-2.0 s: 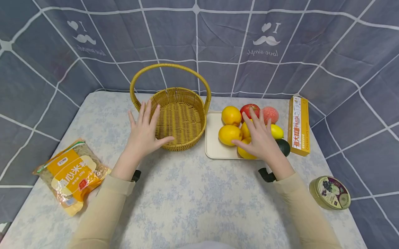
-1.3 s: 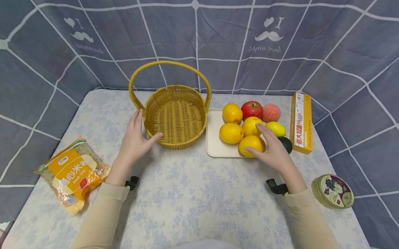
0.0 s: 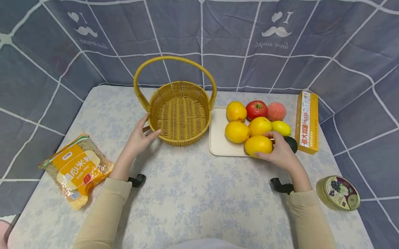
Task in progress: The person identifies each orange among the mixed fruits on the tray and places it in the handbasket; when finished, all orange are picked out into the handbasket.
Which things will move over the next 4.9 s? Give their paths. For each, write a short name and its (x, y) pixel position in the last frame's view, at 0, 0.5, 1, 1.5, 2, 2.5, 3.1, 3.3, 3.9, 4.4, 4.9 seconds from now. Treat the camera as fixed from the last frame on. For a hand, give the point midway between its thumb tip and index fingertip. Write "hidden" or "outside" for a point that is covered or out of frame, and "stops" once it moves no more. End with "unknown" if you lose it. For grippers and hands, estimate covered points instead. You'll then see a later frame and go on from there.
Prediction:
orange: (258, 146) (244, 135) (194, 117) (171, 121) (166, 123) stops
right hand: (258, 144) (242, 132) (192, 115) (168, 120) (164, 120) (169, 118) (216, 121) (237, 125) (261, 126) (261, 130) (260, 129)

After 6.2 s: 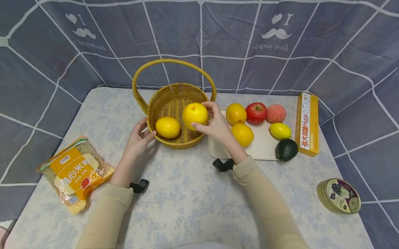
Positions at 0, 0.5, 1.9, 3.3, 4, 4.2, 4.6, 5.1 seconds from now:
orange: (195, 116) (189, 124) (194, 127) stops
orange: (243, 134) (243, 134) (243, 134) (242, 136) (241, 136) (241, 137) (236, 133) (195, 126)
right hand: (196, 113) (185, 122) (195, 119) (243, 130) (241, 132) (240, 133) (235, 130) (194, 122)

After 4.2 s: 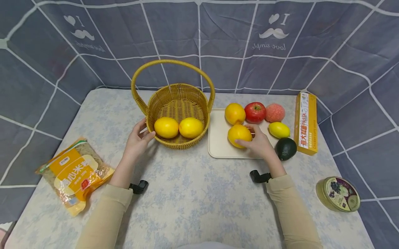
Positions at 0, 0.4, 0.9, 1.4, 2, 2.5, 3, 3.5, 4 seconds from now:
orange: (239, 136) (235, 132) (193, 125) (170, 133) (168, 130) stops
right hand: (239, 133) (234, 129) (193, 122) (168, 128) (166, 126) (164, 128) (163, 128) (166, 126) (195, 120)

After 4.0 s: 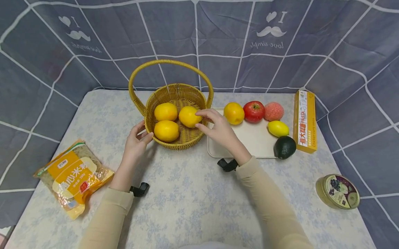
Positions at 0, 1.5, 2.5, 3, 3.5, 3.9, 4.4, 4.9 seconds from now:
orange: (234, 113) (232, 114) (228, 115) (220, 118) (197, 119) (186, 126) stops
right hand: (194, 120) (232, 106) (227, 112) (218, 115) (195, 117) (183, 124) stops

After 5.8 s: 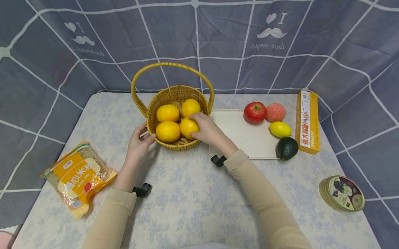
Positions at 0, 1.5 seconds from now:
left hand: (148, 127) (179, 124)
right hand: (187, 125) (242, 123)

